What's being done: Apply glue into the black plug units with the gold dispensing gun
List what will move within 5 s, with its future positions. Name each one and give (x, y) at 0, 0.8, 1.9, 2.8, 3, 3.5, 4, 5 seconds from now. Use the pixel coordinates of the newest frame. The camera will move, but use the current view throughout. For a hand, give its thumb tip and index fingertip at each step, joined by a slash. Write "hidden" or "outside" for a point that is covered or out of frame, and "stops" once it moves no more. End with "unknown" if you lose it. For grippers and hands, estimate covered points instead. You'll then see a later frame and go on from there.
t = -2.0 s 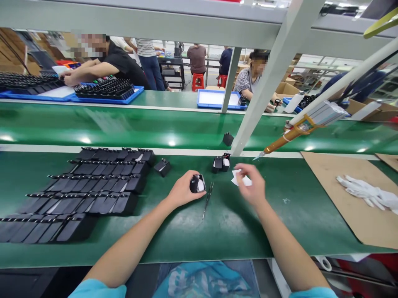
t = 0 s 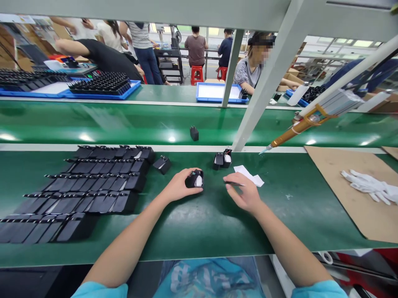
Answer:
gold dispensing gun: (308, 122) (308, 122) (308, 122) (303, 120) (302, 120) (282, 139) (260, 126) (260, 135)
black tweezers: (233, 183) (214, 185) stops
black plug unit: (194, 180) (185, 172) (179, 173) (179, 174) (176, 172) (168, 167) stops
black plug unit: (194, 133) (174, 130) (200, 175) (200, 175) (200, 175) (191, 174) (190, 176) (192, 178)
left hand: (202, 189)/(201, 172) (190, 183)/(191, 161) (180, 172)/(188, 163) (184, 174)/(183, 167) (178, 166)/(175, 155) (196, 181)/(198, 161) (196, 178)/(199, 168) (194, 185)/(192, 174)
right hand: (228, 186)/(221, 180) (172, 134)/(175, 124) (310, 152)/(335, 142) unknown

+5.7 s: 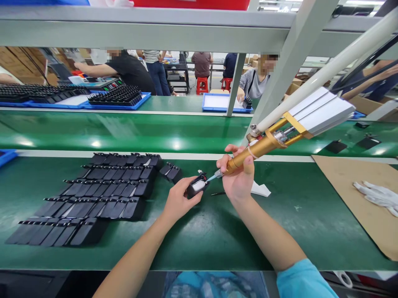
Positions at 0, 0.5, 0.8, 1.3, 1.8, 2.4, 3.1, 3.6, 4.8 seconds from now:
black plug unit: (196, 187) (198, 186) (206, 189) (202, 189) (194, 187) (197, 183) (196, 186) (195, 186) (194, 189)
left hand: (198, 191)/(199, 180) (200, 191)/(200, 179) (208, 195)/(207, 182) (205, 193)/(203, 180) (197, 193)/(197, 180) (197, 185)/(203, 176) (201, 187)/(202, 181) (202, 186)/(202, 183) (200, 190)/(204, 182)
right hand: (249, 155)/(238, 153) (252, 161)/(239, 148) (248, 167)/(234, 155) (248, 165)/(234, 154) (252, 157)/(240, 146) (249, 156)/(240, 145) (247, 155)/(239, 145) (245, 155)/(240, 145) (243, 154)/(240, 145)

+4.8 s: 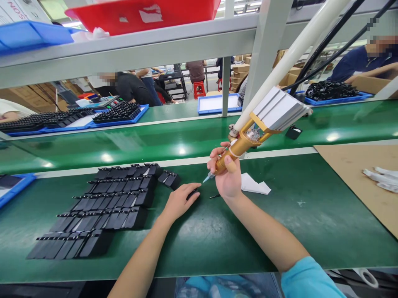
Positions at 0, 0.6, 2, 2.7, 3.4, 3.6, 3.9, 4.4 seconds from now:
gold dispensing gun: (243, 144) (244, 143) (246, 141) (247, 139) (248, 140) (247, 140) (247, 137) (253, 133)
black plug unit: (173, 180) (173, 180) (152, 210) (106, 263) (108, 251) (102, 256) (102, 250) (102, 250)
black plug unit: (165, 177) (165, 177) (133, 218) (84, 285) (95, 251) (86, 255) (90, 250) (90, 250)
black plug unit: (192, 194) (192, 193) (150, 223) outside (116, 251) (111, 255) (115, 248) (115, 248)
black plug unit: (277, 144) (277, 144) (277, 144) (277, 144) (277, 144) (277, 144) (277, 144) (177, 148)
left hand: (198, 194)/(201, 186) (198, 196)/(201, 182) (117, 203)/(158, 172) (83, 259)/(133, 194) (139, 231)/(115, 222) (132, 235)/(107, 227) (146, 221)/(119, 211) (186, 150)/(172, 140)
right hand: (225, 156)/(224, 146) (226, 155)/(224, 146) (228, 151)/(232, 143) (226, 153)/(230, 149) (226, 153)/(229, 150) (226, 153)/(229, 149) (227, 150)/(231, 146) (233, 144)/(238, 139)

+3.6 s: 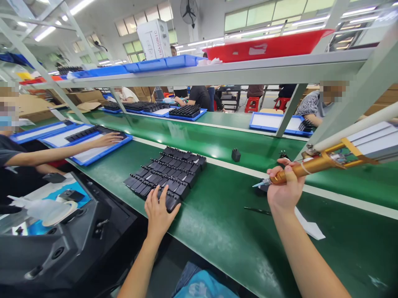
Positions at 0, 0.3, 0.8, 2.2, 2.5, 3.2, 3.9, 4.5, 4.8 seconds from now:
gold dispensing gun: (319, 164) (319, 161) (326, 161) (323, 161) (322, 164) (309, 161) (310, 164) (310, 165) (308, 169)
black plug unit: (169, 200) (177, 195) stops
black plug unit: (161, 195) (171, 192) stops
black plug unit: (174, 203) (183, 199) stops
black plug unit: (236, 155) (236, 155) (228, 150) (257, 179) stops
black plug unit: (284, 156) (284, 156) (284, 156) (254, 163) (244, 187) (237, 183) (235, 183) (240, 188) (243, 189)
left hand: (177, 201)/(167, 186) (191, 195)/(180, 178) (232, 155)/(222, 142) (249, 175)/(242, 154) (234, 201)/(238, 173) (236, 191)/(233, 183) (235, 193)/(233, 184) (241, 197)/(240, 186) (243, 199)/(242, 187)
right hand: (288, 168)/(291, 166) (289, 166)/(294, 164) (296, 163)/(302, 161) (290, 165)/(296, 164) (289, 167)/(296, 166) (283, 163)/(281, 159) (283, 167)/(277, 163) (283, 173)/(278, 160) (280, 176)/(271, 172)

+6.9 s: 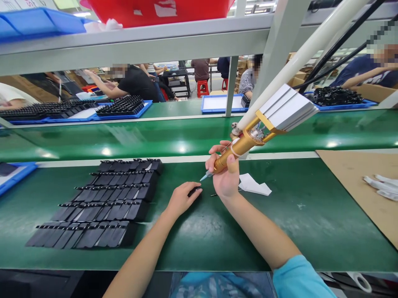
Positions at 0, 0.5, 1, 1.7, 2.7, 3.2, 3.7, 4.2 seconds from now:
gold dispensing gun: (244, 143) (249, 139) (255, 132) (252, 135) (252, 137) (252, 137) (247, 141) (246, 142)
black plug unit: hidden hidden (214, 167) (201, 182) (200, 187) (204, 190) (199, 182) (196, 182)
black plug unit: (194, 191) (191, 186) (168, 180) stops
left hand: (200, 190)/(202, 186) (192, 187)/(191, 176) (198, 177)/(189, 160) (203, 187)/(207, 171) (203, 185)/(203, 174) (209, 198)/(206, 185) (204, 188)/(202, 176) (203, 185)/(199, 174)
right hand: (229, 154)/(223, 146) (233, 149)/(231, 141) (240, 143)/(239, 140) (235, 145)/(233, 142) (234, 146)/(234, 143) (234, 146)/(236, 141) (231, 151)/(226, 144) (229, 153)/(225, 144)

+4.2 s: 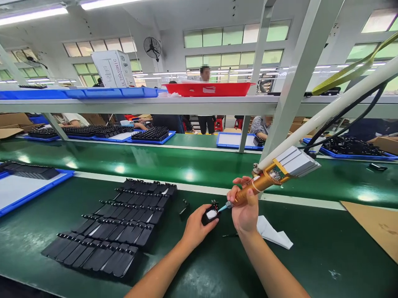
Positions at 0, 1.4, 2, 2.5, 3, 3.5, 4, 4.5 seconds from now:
black plug unit: (210, 214) (214, 216) (217, 219) (210, 216) (210, 216) (211, 219) (216, 225) hidden
left hand: (216, 219)/(213, 207) (217, 222)/(216, 208) (221, 226)/(219, 211) (214, 223)/(213, 212) (216, 217)/(219, 210) (216, 221)/(219, 213) (219, 225)/(219, 216) (199, 209)/(198, 199)
right hand: (248, 188)/(244, 180) (249, 191)/(244, 180) (247, 195)/(240, 187) (249, 192)/(243, 180) (249, 189)/(245, 179) (248, 188)/(246, 179) (247, 186)/(246, 178) (254, 181)/(256, 175)

